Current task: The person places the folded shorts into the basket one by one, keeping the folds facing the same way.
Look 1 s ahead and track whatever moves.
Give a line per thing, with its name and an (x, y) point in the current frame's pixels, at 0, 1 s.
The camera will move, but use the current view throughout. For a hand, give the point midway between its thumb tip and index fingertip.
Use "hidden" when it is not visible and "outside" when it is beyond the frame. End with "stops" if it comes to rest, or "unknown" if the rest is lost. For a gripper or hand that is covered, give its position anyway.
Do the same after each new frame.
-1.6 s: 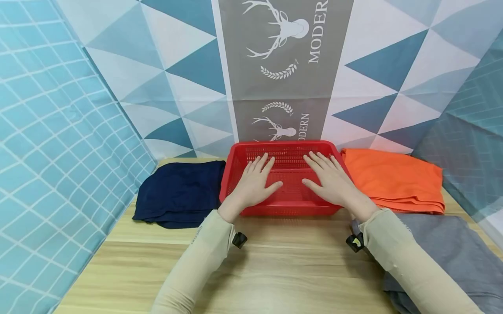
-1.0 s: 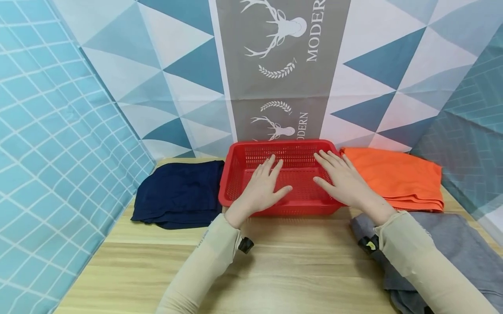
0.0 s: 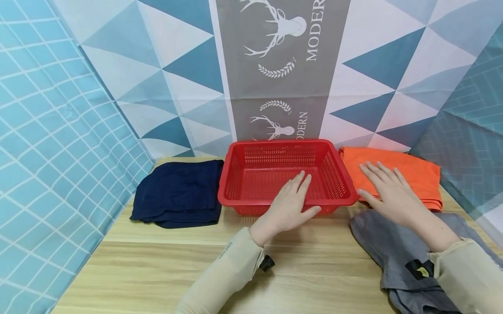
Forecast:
left hand: (312, 192) (348, 217)
right hand: (358, 180) (397, 190)

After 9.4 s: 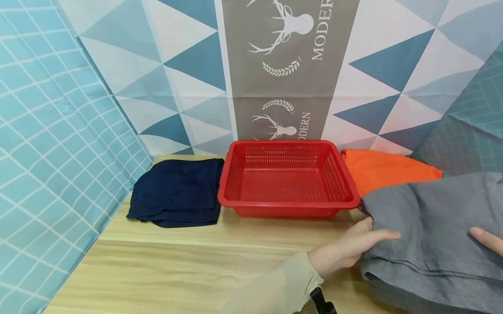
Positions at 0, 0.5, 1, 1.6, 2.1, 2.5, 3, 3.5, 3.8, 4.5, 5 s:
folded gray shorts: (440, 240) (436, 227) (430, 215) (415, 208) (397, 198) (382, 192) (366, 185) (347, 180) (339, 178) (325, 172) (317, 164)
left hand: (398, 231) (398, 221) (389, 206) (374, 195) (358, 185) (344, 180) (333, 169) (316, 161) (309, 157) (289, 144) (283, 140)

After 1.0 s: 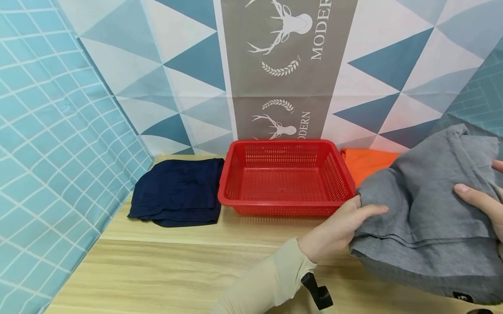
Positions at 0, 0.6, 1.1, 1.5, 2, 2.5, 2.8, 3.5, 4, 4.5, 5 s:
folded gray shorts: (428, 214) (414, 206) (396, 197) (380, 191) (365, 184) (346, 179) (338, 177) (324, 171) (316, 163) (308, 158) (299, 142)
left hand: (388, 204) (372, 193) (357, 184) (343, 179) (332, 168) (315, 160) (308, 156) (289, 143) (282, 139) (273, 136) (263, 122)
right hand: (481, 173) (459, 168) (436, 162) (418, 156) (404, 151) unknown

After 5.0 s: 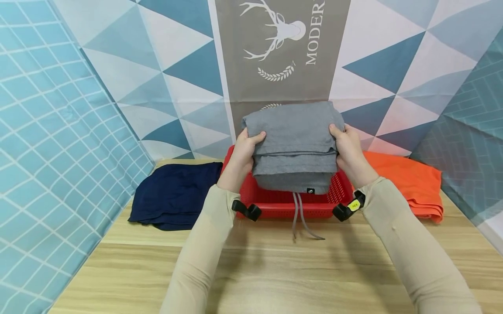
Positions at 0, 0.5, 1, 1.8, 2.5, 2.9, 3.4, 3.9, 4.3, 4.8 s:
folded gray shorts: (295, 145) (290, 132) (292, 133) (290, 161) (285, 173) (283, 175) stops
left hand: (259, 126) (257, 117) (258, 128) (259, 154) (255, 163) (251, 164) (246, 169) (248, 169) (272, 181) (274, 191)
right hand: (329, 120) (327, 109) (327, 121) (320, 151) (313, 162) (312, 163) (314, 165) (312, 170) (295, 174) (287, 187)

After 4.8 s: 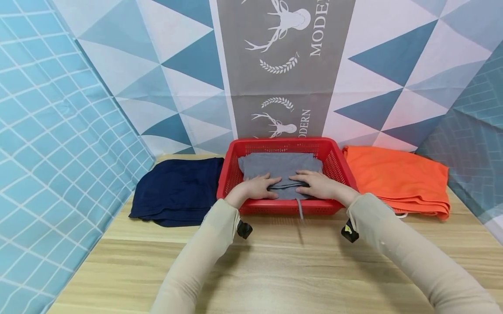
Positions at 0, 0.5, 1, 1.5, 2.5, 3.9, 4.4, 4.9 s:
left hand: (276, 188) (276, 187) (276, 187) (273, 186) (272, 177) (348, 188) (373, 206) (384, 230)
right hand: (290, 184) (288, 197) (289, 190) (292, 177) (306, 179) (366, 172) (384, 174) (399, 178)

